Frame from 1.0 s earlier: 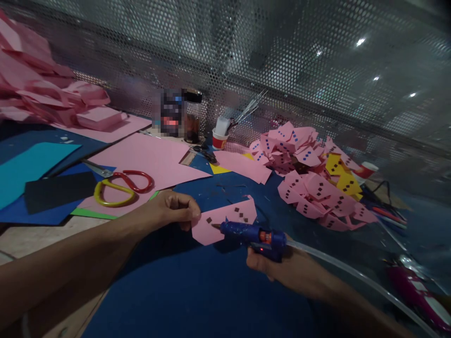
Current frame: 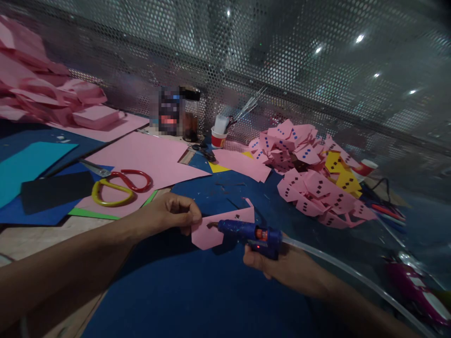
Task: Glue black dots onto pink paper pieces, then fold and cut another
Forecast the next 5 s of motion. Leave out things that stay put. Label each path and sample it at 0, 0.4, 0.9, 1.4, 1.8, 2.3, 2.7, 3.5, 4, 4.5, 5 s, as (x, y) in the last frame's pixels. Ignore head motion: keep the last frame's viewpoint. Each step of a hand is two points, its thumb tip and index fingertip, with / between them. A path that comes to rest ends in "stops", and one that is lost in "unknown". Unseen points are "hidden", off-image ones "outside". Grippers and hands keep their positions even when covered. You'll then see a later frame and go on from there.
pink paper glasses cutout with black dots: (220, 224) (220, 224) (223, 218) (223, 217) (223, 217) (223, 215) (222, 220) (221, 212) stops
blue hot glue gun: (253, 235) (252, 235) (251, 238) (255, 236) (252, 236) (256, 230) (253, 233) (254, 234) (245, 238) (243, 240) (242, 241)
left hand: (204, 218)/(198, 226) (204, 218)/(198, 225) (203, 215)/(198, 223) (203, 213)/(196, 222) (204, 215)/(198, 223) (204, 214)/(198, 222) (203, 217)/(199, 224) (201, 208)/(196, 218) stops
right hand: (242, 254)/(248, 252) (242, 255)/(248, 254) (241, 259)/(247, 259) (243, 257)/(249, 256) (242, 257)/(247, 254) (244, 251)/(249, 251) (241, 253)/(248, 255) (242, 254)/(249, 252) (237, 253)/(251, 258) (235, 257)/(258, 258) (233, 257)/(259, 259)

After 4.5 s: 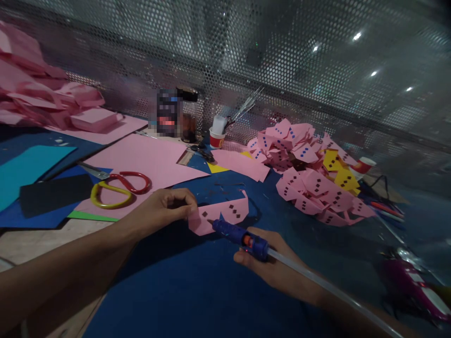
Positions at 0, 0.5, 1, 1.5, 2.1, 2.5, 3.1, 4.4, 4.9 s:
pink paper glasses cutout with black dots: (218, 212) (218, 212) (218, 212) (218, 212) (218, 210) (218, 211) (223, 241) (220, 247) (220, 245)
blue hot glue gun: (242, 239) (241, 240) (241, 240) (241, 240) (242, 240) (256, 227) (278, 194) (237, 193) (238, 193)
left hand: (199, 209)/(193, 216) (198, 208)/(193, 215) (199, 208)/(193, 216) (198, 208)/(193, 217) (198, 208)/(193, 216) (199, 207)/(194, 216) (197, 226)/(194, 234) stops
right hand: (234, 257)/(257, 257) (232, 256)/(258, 257) (231, 257)/(258, 258) (232, 257)/(258, 259) (235, 254)/(260, 257) (242, 249)/(246, 249) (265, 211)/(269, 226) (231, 204)/(231, 201) (231, 203)/(233, 201)

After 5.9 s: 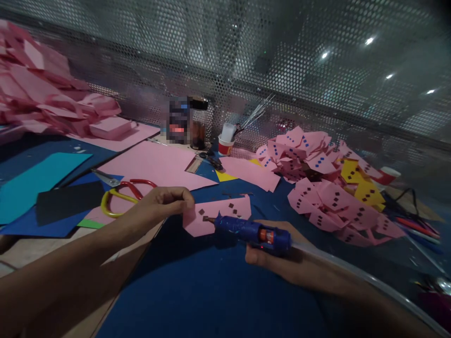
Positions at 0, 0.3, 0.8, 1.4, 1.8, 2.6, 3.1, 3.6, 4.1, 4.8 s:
blue hot glue gun: (255, 234) (250, 238) (249, 236) (247, 236) (246, 236) (243, 240) (244, 240) (243, 238) (243, 236) (246, 234)

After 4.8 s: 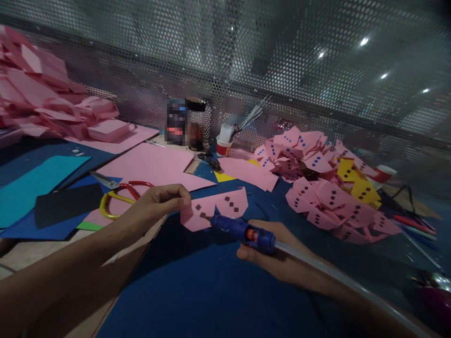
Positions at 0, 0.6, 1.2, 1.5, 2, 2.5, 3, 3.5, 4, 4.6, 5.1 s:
blue hot glue gun: (245, 233) (246, 233) (243, 235) (242, 235) (242, 235) (242, 236) (242, 236) (241, 236) (242, 236) (256, 213) (244, 230)
right hand: (238, 259)/(252, 251) (239, 261)/(253, 254) (234, 262)/(255, 254) (234, 259)/(260, 254) (233, 262)/(260, 256) (234, 262)/(261, 255) (235, 263)/(262, 256) (236, 260)/(262, 256) (236, 257)/(262, 255) (241, 245)/(246, 240) (237, 257)/(255, 253)

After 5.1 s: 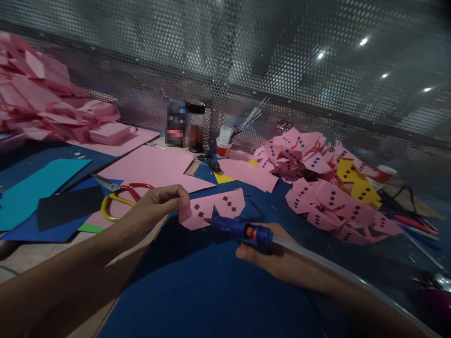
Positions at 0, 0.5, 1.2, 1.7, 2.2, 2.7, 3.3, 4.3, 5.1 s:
pink paper glasses cutout with black dots: (211, 205) (212, 205) (212, 205) (218, 247) (220, 259) (220, 259) (220, 259) (213, 219) (211, 208)
blue hot glue gun: (244, 231) (241, 234) (255, 220) (280, 190) (248, 202) (242, 204) (239, 204) (263, 215) (244, 237)
left hand: (192, 200)/(186, 209) (191, 201)/(187, 209) (191, 201)/(185, 210) (197, 227)/(189, 235) (200, 237)/(190, 244) (200, 238)/(191, 245) (200, 238)/(191, 244) (194, 208)/(187, 216) (190, 201)/(185, 209)
right hand: (236, 258)/(255, 254) (236, 262)/(260, 254) (240, 250)/(247, 248) (268, 213)/(268, 229) (241, 217)/(246, 220) (235, 218)/(235, 211) (234, 217)/(236, 213) (252, 242)/(254, 238) (238, 265)/(254, 256)

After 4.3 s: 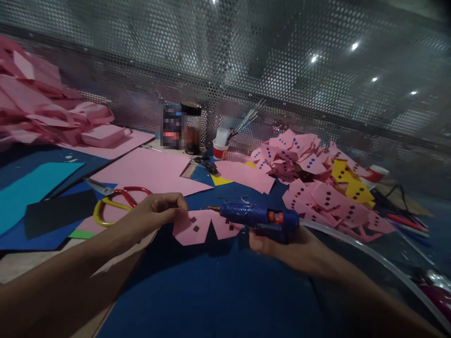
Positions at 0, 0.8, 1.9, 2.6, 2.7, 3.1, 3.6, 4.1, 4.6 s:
pink paper glasses cutout with black dots: (210, 223) (208, 211) stops
blue hot glue gun: (261, 217) (242, 240) stops
right hand: (250, 244)/(251, 240) (236, 269)/(252, 259) (236, 262)/(251, 257) (236, 264)/(250, 259) (236, 264)/(249, 258) (235, 264)/(248, 258) stops

